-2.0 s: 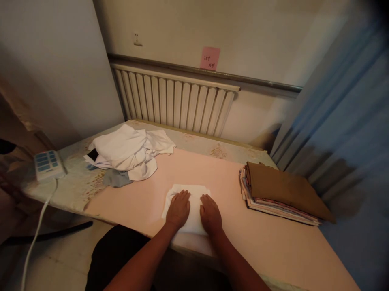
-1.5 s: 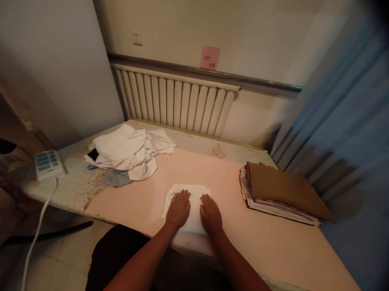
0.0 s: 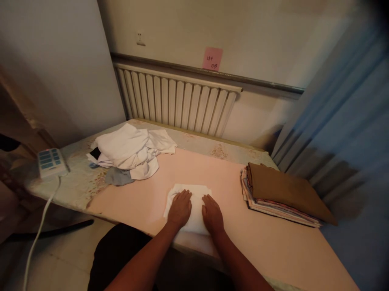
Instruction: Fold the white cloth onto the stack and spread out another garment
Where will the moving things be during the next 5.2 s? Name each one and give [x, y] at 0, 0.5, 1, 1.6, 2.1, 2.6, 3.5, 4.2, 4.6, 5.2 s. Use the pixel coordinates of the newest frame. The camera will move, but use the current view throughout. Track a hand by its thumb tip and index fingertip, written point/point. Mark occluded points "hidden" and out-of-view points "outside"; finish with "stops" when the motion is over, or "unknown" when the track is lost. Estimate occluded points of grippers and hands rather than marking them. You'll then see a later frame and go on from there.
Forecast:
left hand: [189, 201]/[193, 194] [189, 201]/[193, 194] [189, 202]/[193, 194] [189, 201]/[193, 194] [189, 202]/[193, 193] [188, 204]/[191, 194] [181, 203]/[184, 194] [178, 202]/[179, 189] [177, 201]/[174, 188] [178, 203]/[180, 189]
right hand: [206, 207]/[202, 198] [195, 206]/[190, 197] [198, 209]/[194, 198] [202, 208]/[199, 199] stops

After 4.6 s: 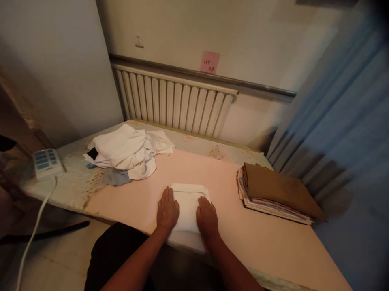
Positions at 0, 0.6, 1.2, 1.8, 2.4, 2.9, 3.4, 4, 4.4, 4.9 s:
left hand: [174, 201]/[171, 187] [176, 202]/[177, 189] [182, 206]/[187, 197] stops
right hand: [201, 208]/[198, 199] [201, 208]/[198, 199] [202, 208]/[199, 199] [196, 211]/[194, 201] [195, 212]/[190, 202] [198, 210]/[195, 201] [193, 210]/[190, 200] [191, 210]/[187, 198] [191, 208]/[189, 198] [195, 207]/[192, 197]

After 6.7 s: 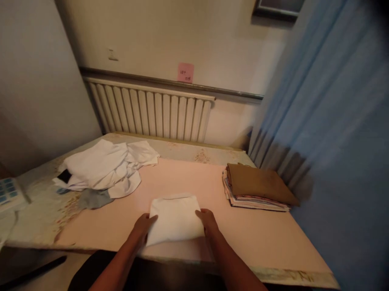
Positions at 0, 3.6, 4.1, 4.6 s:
folded white cloth: [176, 219] [254, 182] stops
right hand: [195, 211]/[194, 212] [189, 217]/[187, 210] [192, 215]/[187, 211] [192, 216]/[188, 211]

